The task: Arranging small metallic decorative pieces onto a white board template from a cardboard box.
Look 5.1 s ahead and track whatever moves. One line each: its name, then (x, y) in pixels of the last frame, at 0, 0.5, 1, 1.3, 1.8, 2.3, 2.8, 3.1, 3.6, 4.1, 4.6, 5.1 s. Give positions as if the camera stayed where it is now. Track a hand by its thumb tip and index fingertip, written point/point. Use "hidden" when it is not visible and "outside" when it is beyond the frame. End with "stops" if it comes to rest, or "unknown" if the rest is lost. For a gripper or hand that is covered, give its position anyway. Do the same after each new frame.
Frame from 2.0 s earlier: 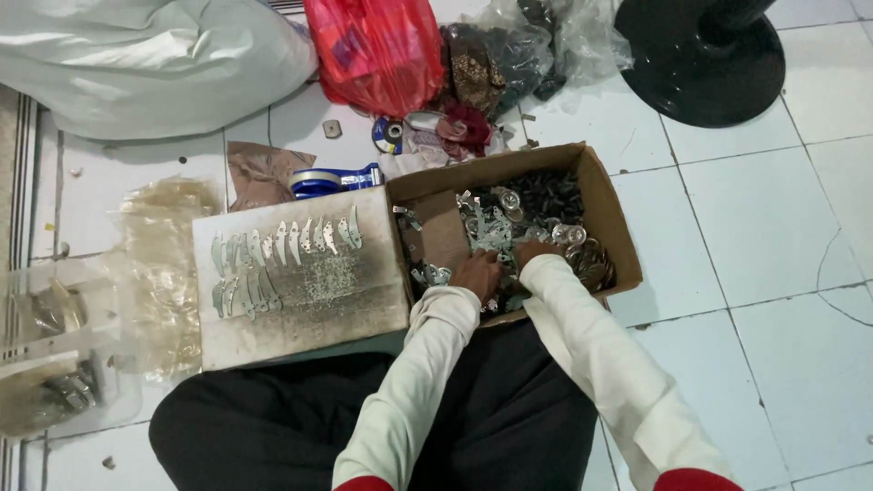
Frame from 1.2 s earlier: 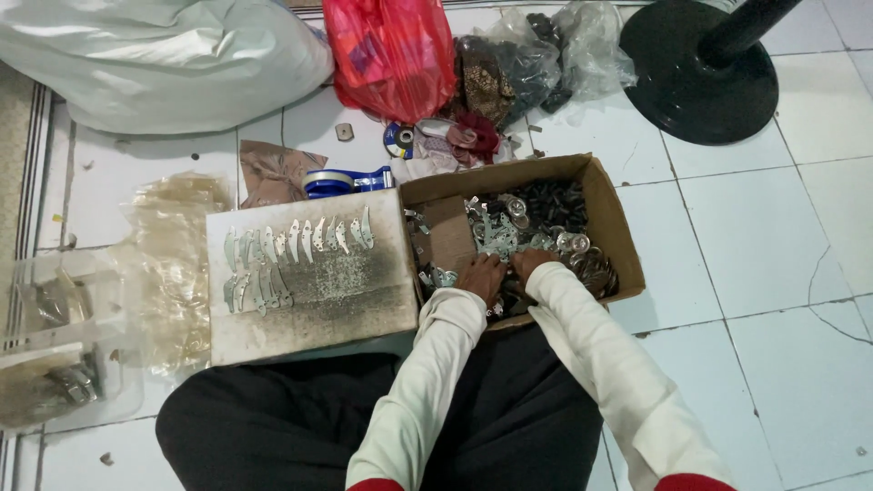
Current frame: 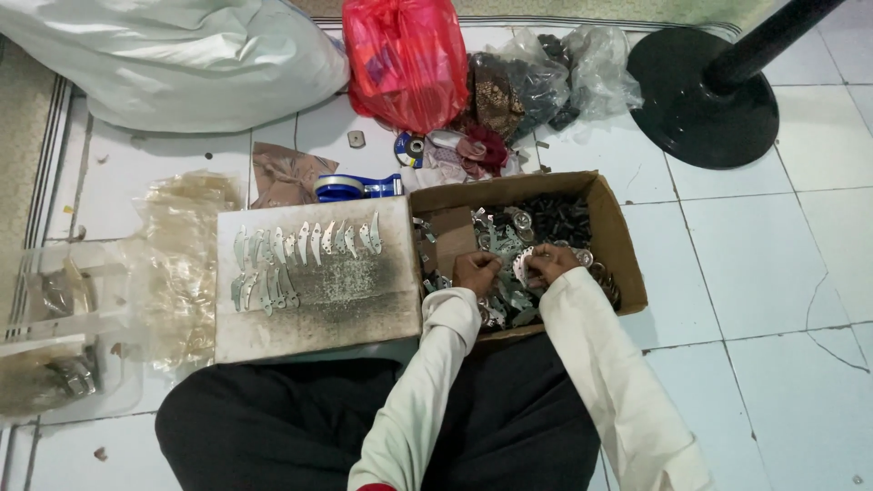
curved silver metal piece: (521, 265) (522, 257) (500, 253) (387, 279) (325, 294) stops
curved silver metal piece: (492, 265) (499, 265) (457, 267) (346, 300) (314, 306) (309, 298) stops
left hand: (499, 263)/(499, 262) (501, 262)/(495, 259) (464, 271)/(460, 265) (345, 304)/(339, 300) (311, 321)/(308, 316) (311, 321)/(305, 321) (332, 313)/(330, 310) (486, 292)/(489, 287) (492, 280)/(491, 283) (507, 277)/(508, 271) (504, 270)/(496, 265) (490, 263)/(490, 256)
right hand: (525, 259)/(528, 259) (525, 250)/(528, 249) (504, 245)/(511, 243) (394, 267)/(404, 259) (335, 284)/(345, 277) (346, 283)/(352, 274) (431, 250)/(434, 237) (542, 280)/(539, 270) (535, 275)/(534, 267) (531, 284)/(534, 283) (514, 261)/(511, 252) (529, 255)/(530, 245)

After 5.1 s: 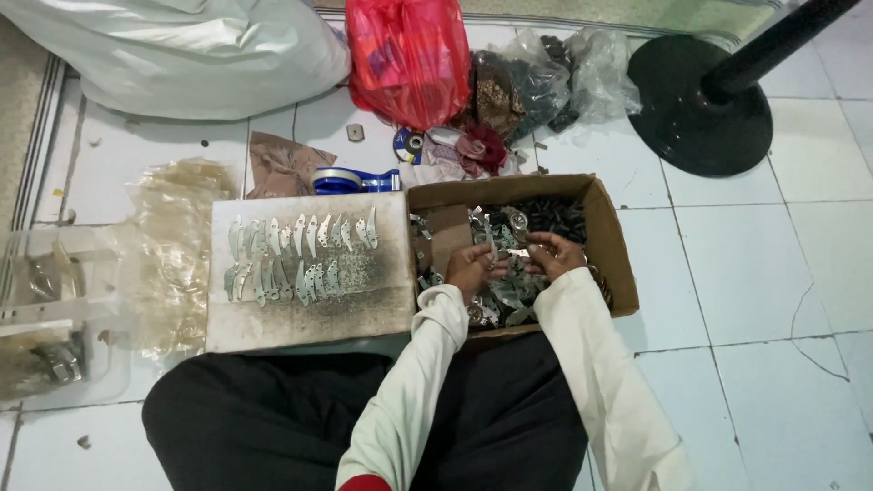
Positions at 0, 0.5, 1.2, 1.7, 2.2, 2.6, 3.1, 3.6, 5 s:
curved silver metal piece: (491, 251) (480, 259) (338, 279) (327, 278) (337, 278) stops
curved silver metal piece: (521, 252) (494, 258) (363, 285) (360, 280) (363, 274) stops
left hand: (490, 255)/(490, 248) (492, 271)/(483, 253) (343, 287)/(345, 279) (342, 290)/(341, 290) (397, 285)/(398, 279) (499, 278)/(500, 281) (507, 267)/(500, 273) (501, 274)/(498, 279) (382, 295)/(377, 284)
right hand: (530, 248)/(531, 238) (491, 262)/(495, 250) (372, 290)/(371, 282) (373, 289)/(371, 277) (477, 250)/(475, 239) (523, 276)/(527, 271) (525, 280)/(530, 276) (538, 268)/(536, 266) (399, 290)/(401, 280)

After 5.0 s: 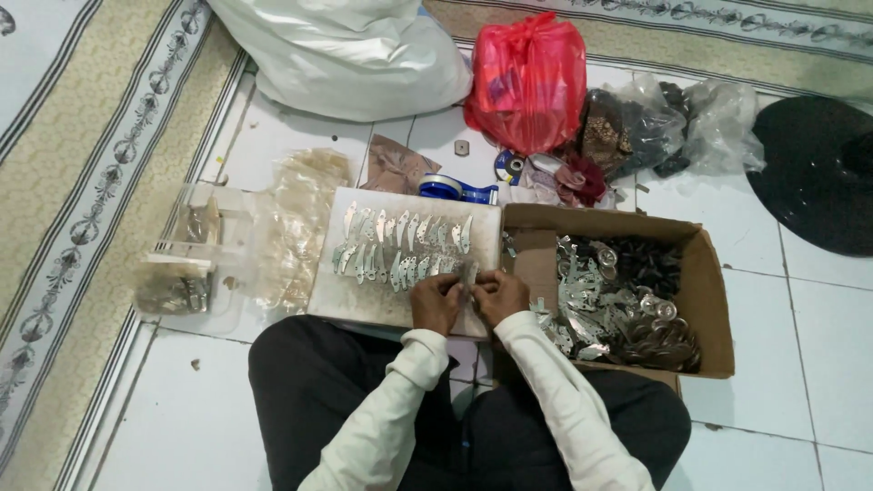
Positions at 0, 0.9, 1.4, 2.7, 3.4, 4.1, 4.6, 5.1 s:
small clear plastic bag: hidden hidden hidden (282, 293) (301, 296) (344, 346) (358, 316) (349, 292)
left hand: (461, 289)/(458, 279) (432, 302)/(435, 299) (298, 288)/(293, 286) (254, 309)/(254, 307) (308, 314)/(306, 312) (354, 355)/(325, 337) (351, 333)/(344, 312) (333, 303)/(327, 278)
right hand: (475, 290)/(479, 281) (482, 288)/(482, 278) (483, 287)/(487, 283) (283, 275)/(296, 274) (318, 333)/(330, 326) (347, 363)/(357, 357) (364, 330)/(371, 329) (386, 287)/(394, 286)

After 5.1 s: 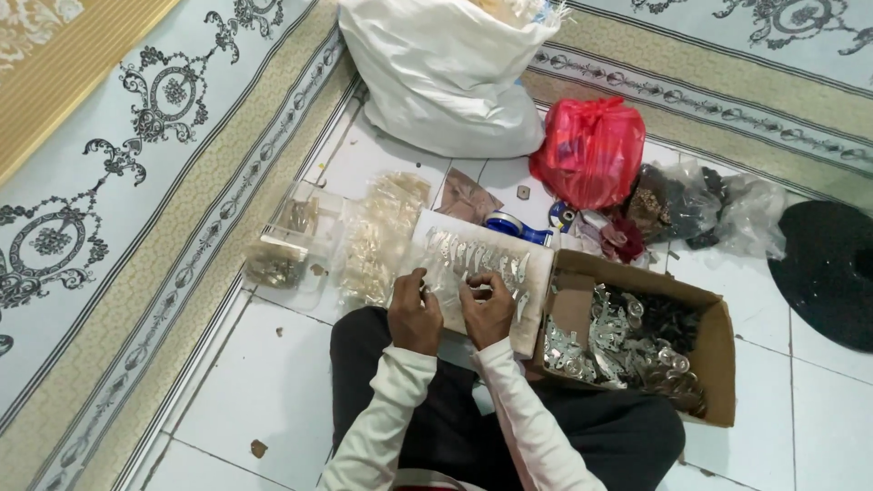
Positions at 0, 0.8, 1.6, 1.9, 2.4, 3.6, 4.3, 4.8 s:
small clear plastic bag: (439, 284) (445, 282) (455, 274) (451, 274) (453, 273) (475, 275) stops
stack of curved silver metal pieces: hidden hidden hidden hidden hidden hidden (513, 264) (533, 261)
left hand: (424, 291)/(425, 269) (436, 282)/(442, 277) (453, 266)/(454, 265) (450, 268)/(449, 266) (450, 268)/(449, 265) (468, 266)/(469, 264) (471, 277)/(467, 270) (479, 277)/(474, 273)
right hand: (464, 286)/(472, 286) (457, 289)/(456, 277) (521, 270)/(531, 264) (513, 268)/(527, 264) (529, 273)/(534, 264) (519, 275)/(520, 267) (505, 270)/(512, 268) (529, 264)/(535, 262)

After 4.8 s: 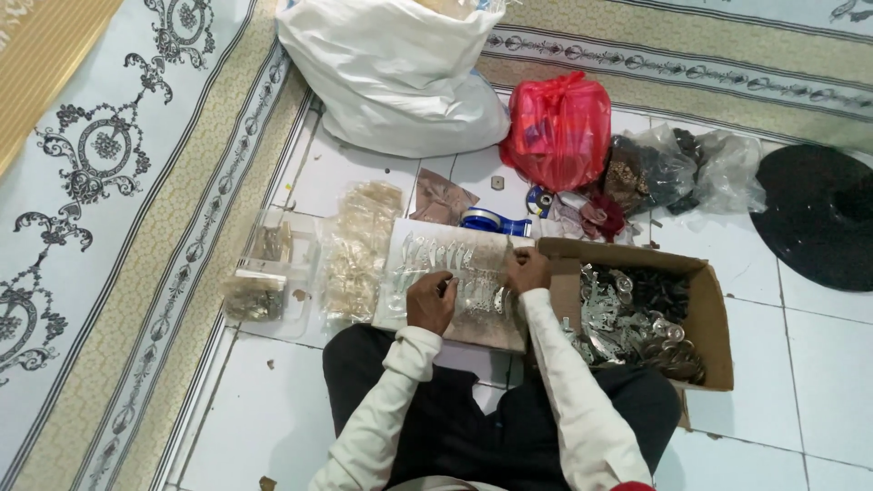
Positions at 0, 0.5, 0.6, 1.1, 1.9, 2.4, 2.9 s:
small clear plastic bag: (452, 286) (455, 285) (452, 282) (442, 287) (437, 286) (436, 286) (428, 283)
stack of curved silver metal pieces: (513, 252) (476, 280) hidden hidden hidden hidden hidden
stack of curved silver metal pieces: hidden hidden hidden (466, 258) (496, 248) (488, 258) (467, 275)
left hand: (456, 281)/(451, 278) (455, 278)/(453, 278) (450, 276)/(449, 276) (436, 281)/(434, 280) (435, 280)/(433, 278) (436, 282)/(434, 281) (424, 278)/(425, 278)
right hand: (509, 256)/(515, 253) (475, 292)/(467, 281) (498, 285)/(484, 272) (452, 264)/(471, 255) (494, 264)/(500, 255) (491, 264)/(495, 253) (476, 279)/(467, 270)

